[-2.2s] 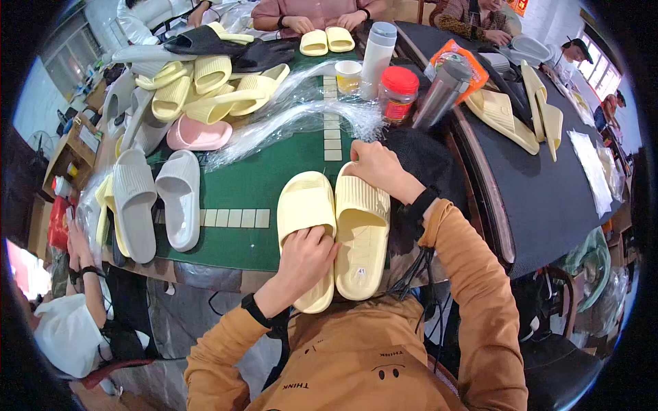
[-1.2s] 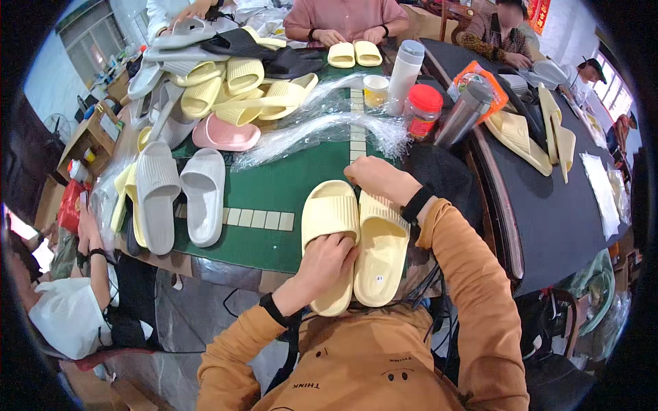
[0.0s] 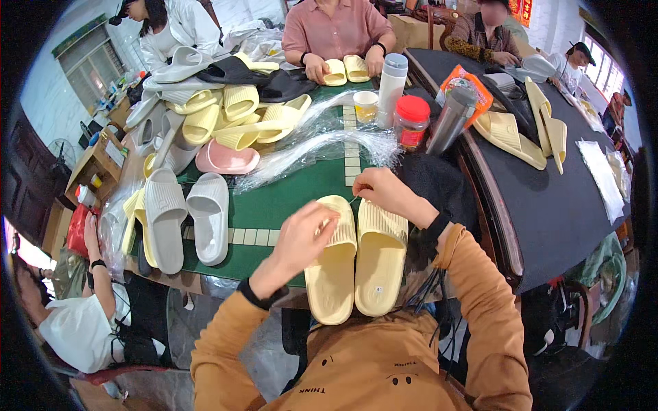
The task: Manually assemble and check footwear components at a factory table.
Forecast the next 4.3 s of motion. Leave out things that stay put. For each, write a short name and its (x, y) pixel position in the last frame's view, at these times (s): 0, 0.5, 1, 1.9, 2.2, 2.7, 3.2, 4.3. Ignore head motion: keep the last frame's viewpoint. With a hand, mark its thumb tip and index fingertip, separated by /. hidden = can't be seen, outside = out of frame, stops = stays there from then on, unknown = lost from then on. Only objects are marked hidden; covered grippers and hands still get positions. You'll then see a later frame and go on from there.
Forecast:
thin clear plastic tie: (351, 200) (350, 191) (350, 183) (351, 194) (355, 188) (353, 191) stops
left hand: (336, 228)/(337, 211) (348, 198)/(346, 196) (348, 192)/(351, 186) (350, 199)/(352, 203) (348, 191)/(351, 192) (346, 195)/(348, 190) (347, 196)/(349, 193) (350, 198)/(349, 197)
right hand: (361, 194)/(358, 193) (362, 197)/(353, 190) (361, 187)/(354, 179) (354, 193)/(359, 191) (362, 185)/(362, 184) (358, 190)/(359, 189) stops

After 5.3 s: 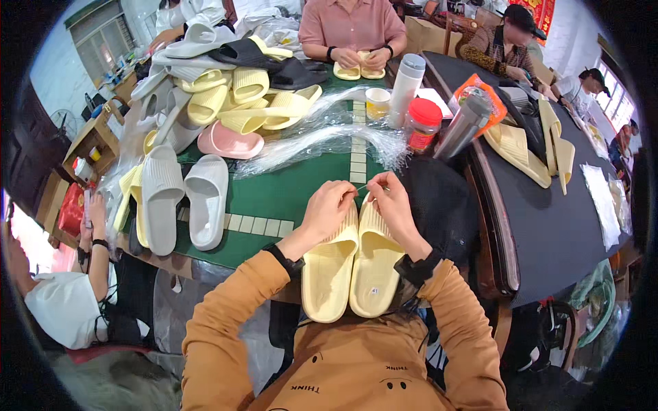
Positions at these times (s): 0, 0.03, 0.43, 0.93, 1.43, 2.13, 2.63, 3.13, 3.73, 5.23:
left hand: (352, 195)/(354, 193) (351, 195)/(354, 193) (348, 194)/(353, 187) (344, 247)/(348, 221) (336, 294)/(347, 268) (353, 287)/(358, 255) (358, 288)/(357, 256) (354, 285)/(354, 253) (362, 287)/(361, 254) (357, 288)/(357, 255)
right hand: (372, 185)/(373, 186) (372, 184)/(373, 185) (377, 182)/(377, 182) (372, 182)/(373, 183) (369, 182)/(368, 180) (365, 185)/(362, 182) (374, 191)/(369, 179) outside outside (562, 187)/(560, 184)

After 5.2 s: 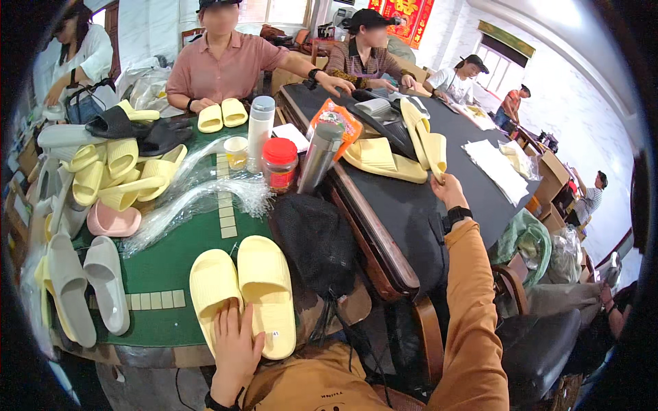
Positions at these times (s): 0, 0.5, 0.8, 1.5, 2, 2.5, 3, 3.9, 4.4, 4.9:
pale yellow slipper: (218, 301) (218, 301) (218, 301) (214, 313) (216, 313) (111, 310) (95, 300) (92, 294) stops
pale yellow slipper with size sticker: (266, 295) (266, 295) (266, 295) (263, 299) (262, 297) (152, 298) (132, 291) stops
pale yellow ribbed slipper: (436, 152) (471, 177) (429, 212) (423, 215) (419, 208) (408, 214) (237, 328) (197, 325) (199, 325) (201, 333)
pale yellow ribbed slipper: (415, 128) (443, 146) (437, 198) (436, 202) (436, 197) (448, 195) (266, 262) (225, 289) (230, 285) (241, 292)
left hand: (259, 337)/(244, 308) (258, 338)/(243, 308) (258, 337)/(243, 309) (273, 329)/(265, 300) (268, 318)/(253, 287) (158, 322)/(141, 292) (132, 309)/(116, 282) (209, 345)/(182, 312) (225, 353)/(212, 318) (204, 371)/(204, 339)
right hand: (435, 172)/(432, 170) (481, 205)/(485, 192) (429, 244)/(439, 216) (445, 222)/(446, 206) (439, 226)/(444, 204) (433, 235)/(440, 207) (291, 341)/(278, 309) (239, 302)/(233, 277) (234, 293)/(233, 252) (248, 292)/(233, 253)

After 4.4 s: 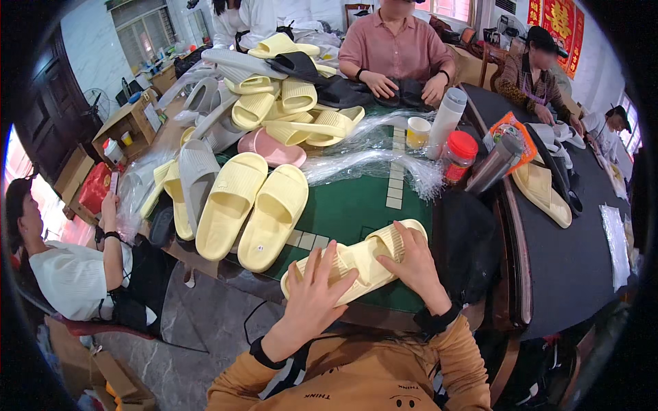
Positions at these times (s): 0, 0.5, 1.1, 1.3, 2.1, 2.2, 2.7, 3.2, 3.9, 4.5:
pale yellow ribbed slipper: (339, 273) (339, 282) (346, 283) (352, 278) (370, 267) stops
pale yellow ribbed slipper: (389, 250) (396, 260) (419, 275) stops
thin clear plastic tie: hidden hidden hidden hidden hidden hidden hidden (450, 184) (454, 210) (460, 235)
left hand: (342, 308)/(355, 272) (309, 315)/(334, 288) (322, 308)/(330, 277) (329, 301)/(337, 272) (375, 298)/(371, 258) (380, 306)/(377, 264) (390, 317)/(390, 276) (378, 312)/(385, 278) (383, 189)/(375, 170) (378, 177)/(370, 162)
right hand: (382, 259)/(399, 222) (398, 263)/(402, 223) (430, 269)/(430, 241) (435, 264)/(432, 239) (436, 254)/(435, 235) (444, 226)/(445, 220) (440, 197)/(440, 197) (468, 190)/(470, 190) (473, 223)/(471, 223) (570, 256)/(559, 265)

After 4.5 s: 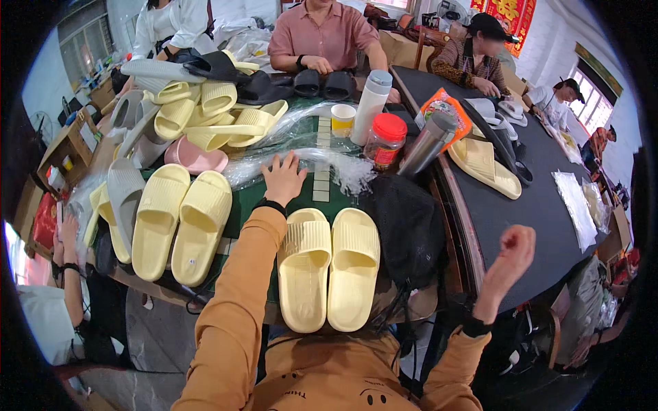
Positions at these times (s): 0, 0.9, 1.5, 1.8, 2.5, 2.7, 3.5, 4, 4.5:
thin clear plastic tie: (392, 221) (409, 282) (394, 280) (382, 285) (333, 283) (334, 286) hidden hidden hidden
left hand: (304, 171)/(295, 157) (343, 185)/(350, 180) (325, 281)/(324, 275) (313, 341)/(304, 336) (302, 319)/(294, 319) (314, 302)/(306, 301) (330, 280)/(317, 279) (331, 277)/(320, 275) (329, 278)/(320, 274)
right hand: (522, 228)/(511, 239) (447, 292)/(444, 291) (462, 289)/(461, 288) (425, 282)/(423, 277) (361, 284)/(354, 267) (359, 292)/(354, 278) (361, 216)/(369, 210) (325, 206)/(321, 204) (302, 215)/(300, 213)

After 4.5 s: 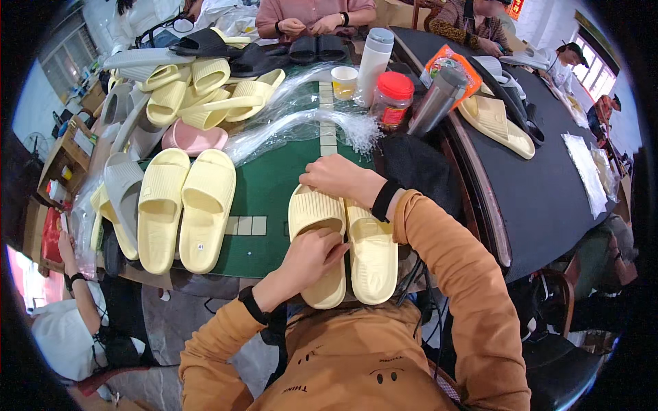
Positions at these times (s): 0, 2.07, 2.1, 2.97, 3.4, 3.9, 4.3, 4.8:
left hand: (345, 248)/(336, 245) (330, 178)/(329, 176) unknown
right hand: (312, 184)/(309, 183) (343, 175)/(343, 172) stops

